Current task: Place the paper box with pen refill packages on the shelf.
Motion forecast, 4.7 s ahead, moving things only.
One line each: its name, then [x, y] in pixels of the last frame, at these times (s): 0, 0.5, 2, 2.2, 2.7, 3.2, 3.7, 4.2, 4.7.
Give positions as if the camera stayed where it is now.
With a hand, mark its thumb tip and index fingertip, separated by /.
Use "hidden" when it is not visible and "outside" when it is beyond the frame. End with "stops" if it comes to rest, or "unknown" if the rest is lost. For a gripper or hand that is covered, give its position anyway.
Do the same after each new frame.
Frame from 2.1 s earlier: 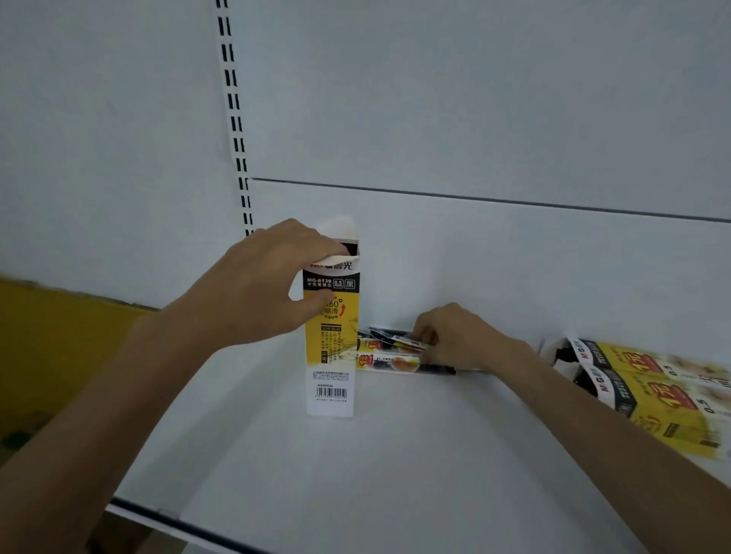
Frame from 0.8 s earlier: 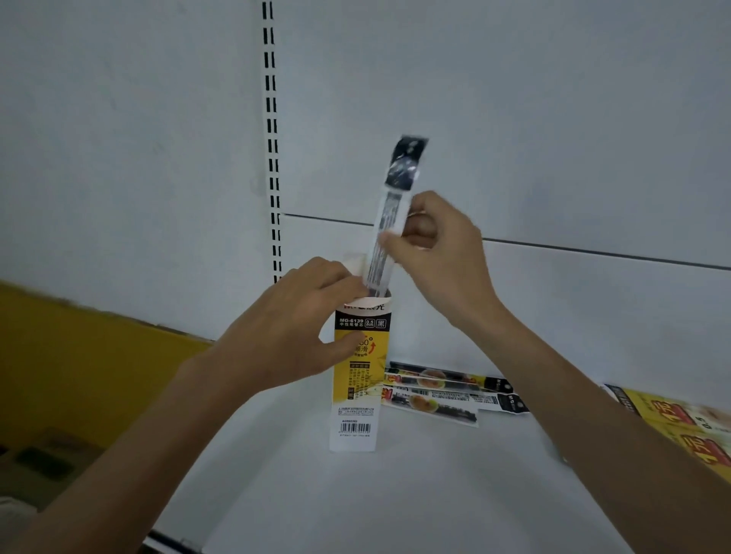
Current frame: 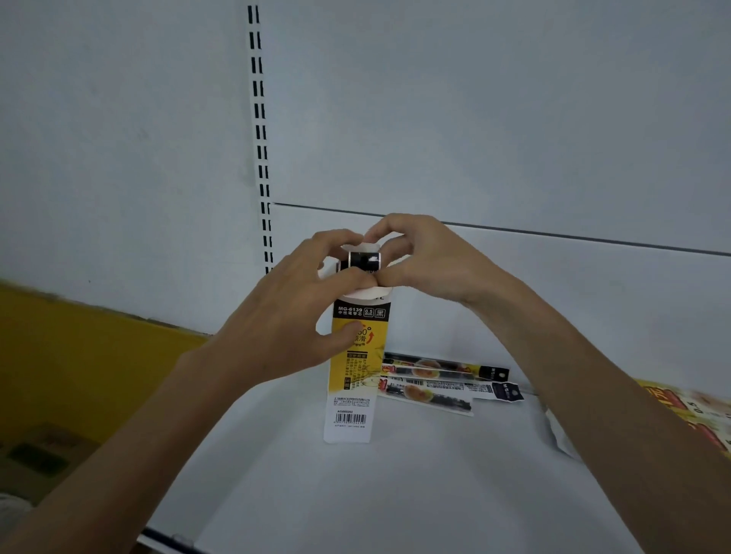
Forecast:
pair of pen refill packets: hidden hidden [485, 188] [480, 143] [389, 224] [356, 261] [381, 274] hidden hidden
pair of pen refill packets: [413, 393] [413, 393] [413, 393] [413, 393] [413, 393] [413, 393] [413, 393] [449, 404] [444, 407]
left hand: [366, 321]/[375, 281] [357, 321]/[386, 253] [359, 314]/[369, 280] [361, 316]/[372, 278] [364, 318]/[373, 272] [361, 322]/[373, 281] [378, 320]/[385, 256] [370, 315]/[368, 277] [366, 316]/[371, 272]
right hand: [367, 281]/[359, 250] [416, 323]/[412, 313] [454, 175]/[431, 218] [429, 144]/[423, 177] [366, 226]/[369, 220] [373, 275]/[366, 294] [419, 255]/[406, 251] [420, 403]/[427, 383] [419, 405]/[431, 400]

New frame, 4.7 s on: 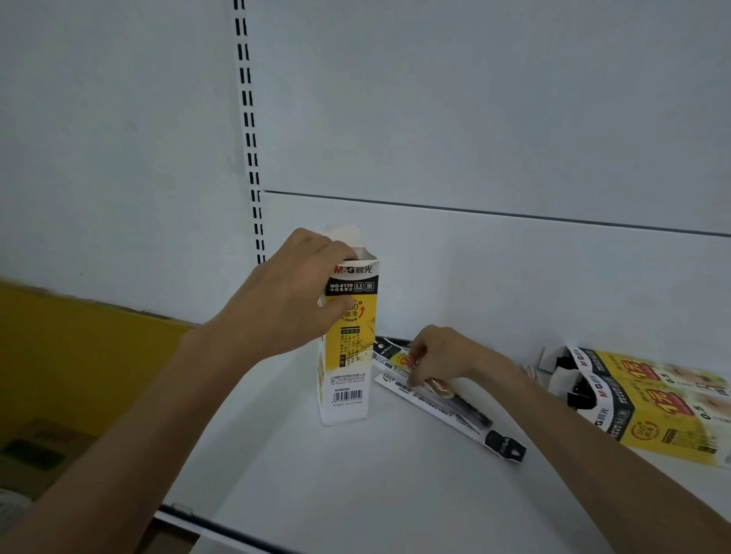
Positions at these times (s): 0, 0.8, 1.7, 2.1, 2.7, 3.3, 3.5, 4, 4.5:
pair of pen refill packets: [432, 383] [443, 108] [352, 236] hidden hidden hidden hidden hidden hidden
pen refill packet: [414, 335] [414, 335] [414, 335] [414, 335] [430, 346] [450, 378] [451, 400] [434, 371] [420, 395]
pen refill packet: [449, 417] [449, 417] [449, 417] [449, 417] [449, 417] [449, 417] [449, 417] [449, 417] [420, 418]
right hand: [409, 384]/[420, 378] [420, 96]/[417, 111] [356, 255]/[370, 270] [348, 256]/[360, 284] [441, 342]/[439, 341] [437, 341]/[433, 354] [419, 417]/[435, 392] [425, 373]/[398, 311] [427, 401]/[395, 396]

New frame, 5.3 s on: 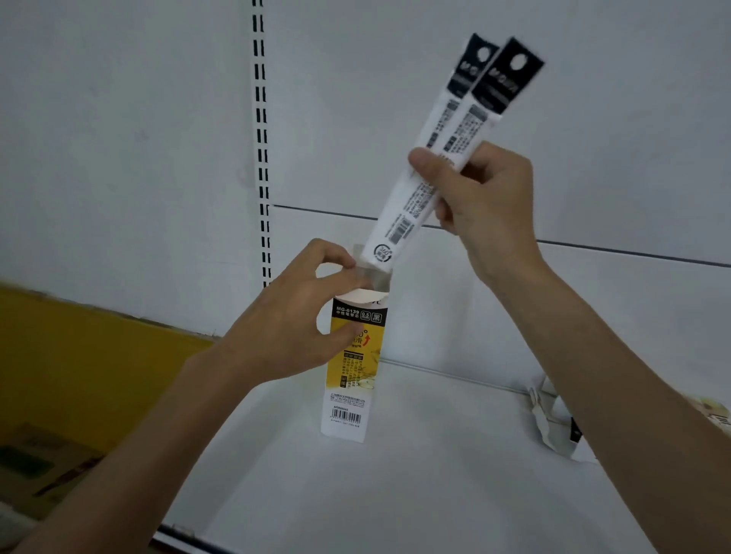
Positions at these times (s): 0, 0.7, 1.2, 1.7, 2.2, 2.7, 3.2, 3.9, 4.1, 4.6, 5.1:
yellow and white pen refill box: [353, 362] [354, 351] [356, 347] [355, 348] [360, 352] [421, 371] [529, 415] [679, 537] [673, 499] outside outside
pen refill packet: [443, 158] [377, 253] [370, 270] hidden hidden hidden hidden hidden hidden hidden hidden
pen refill packet: [432, 148] [357, 244] [357, 262] hidden hidden hidden hidden hidden hidden hidden hidden
left hand: [363, 325]/[380, 281] [390, 344]/[343, 260] [379, 343]/[333, 273] [378, 339]/[336, 272] [379, 341]/[350, 274] [433, 320]/[418, 283] [531, 342]/[488, 276] [689, 419]/[657, 357] [624, 376]/[583, 357] [677, 519]/[632, 465] outside/[655, 438]
right hand: [412, 150]/[420, 162] [361, 249]/[360, 239] [387, 226]/[376, 234] [393, 216]/[368, 253] [395, 269]/[391, 235] [439, 301]/[439, 294] [531, 299]/[516, 287] [670, 389]/[651, 381] [608, 550]/[658, 383] outside outside

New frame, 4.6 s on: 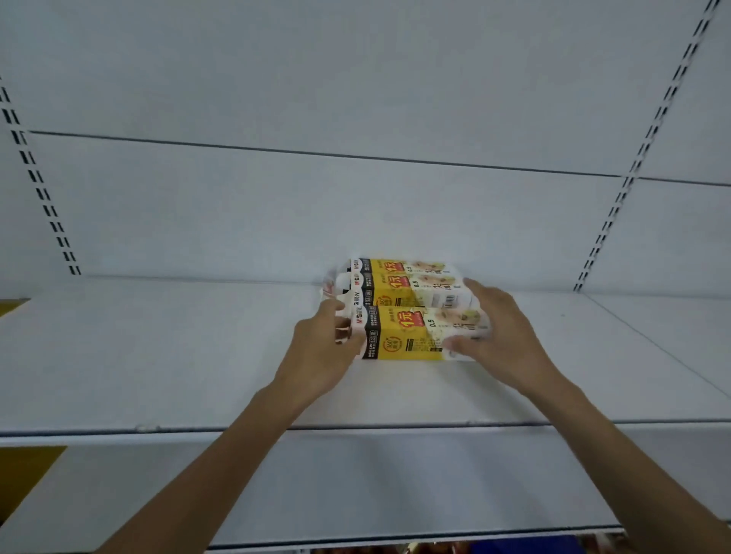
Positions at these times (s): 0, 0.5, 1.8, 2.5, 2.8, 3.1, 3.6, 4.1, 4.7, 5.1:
yellow and white pen refill box: [417, 332] [414, 321] [409, 317] [436, 324] [436, 324] [436, 324] [436, 324] [417, 307] [400, 293] [400, 288]
yellow and white pen refill box: [409, 290] [409, 290] [440, 235] [407, 309] [408, 310] [408, 307] [407, 307] [396, 309] [395, 328] [391, 323]
left hand: [363, 322]/[350, 301] [394, 339]/[364, 280] [372, 308]/[362, 272] [413, 308]/[404, 216] [423, 299]/[412, 221] [419, 294]/[393, 211] [418, 299]/[388, 216] [387, 287]/[336, 269] [364, 351]/[353, 294] [364, 343]/[347, 289]
right hand: [442, 340]/[459, 278] [432, 324]/[450, 285] [477, 290]/[501, 259] [431, 246]/[421, 200] [430, 235]/[410, 228] [428, 223]/[451, 212] [424, 218]/[414, 223] [420, 366]/[429, 306] [433, 347]/[440, 298] [427, 338]/[438, 295]

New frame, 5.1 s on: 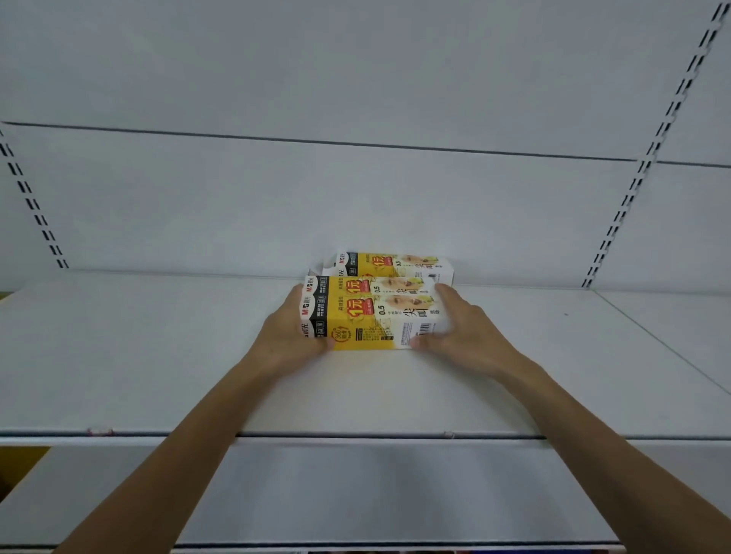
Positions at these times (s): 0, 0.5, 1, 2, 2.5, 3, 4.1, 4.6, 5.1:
yellow and white pen refill box: [370, 286] [368, 277] [366, 294] [366, 294] [366, 294] [366, 294] [366, 294] [358, 269] [357, 253]
yellow and white pen refill box: [373, 321] [373, 316] [374, 316] [349, 351] [349, 351] [349, 351] [349, 351] [355, 287] [360, 267]
yellow and white pen refill box: [393, 266] [392, 266] [440, 214] [338, 322] [332, 315] [335, 314] [369, 350] [370, 334] [371, 317]
left hand: [340, 342]/[326, 284] [353, 343]/[328, 269] [351, 313]/[320, 259] [349, 289]/[325, 213] [365, 318]/[307, 218] [361, 317]/[333, 248] [325, 349]/[285, 314] [332, 350]/[300, 268] [339, 334]/[310, 268]
right hand: [408, 338]/[425, 291] [422, 299]/[430, 256] [459, 259]/[489, 226] [364, 226]/[347, 220] [345, 223]/[328, 176] [339, 203]/[326, 194] [416, 368]/[437, 287] [413, 365]/[429, 280] [412, 336]/[420, 271]

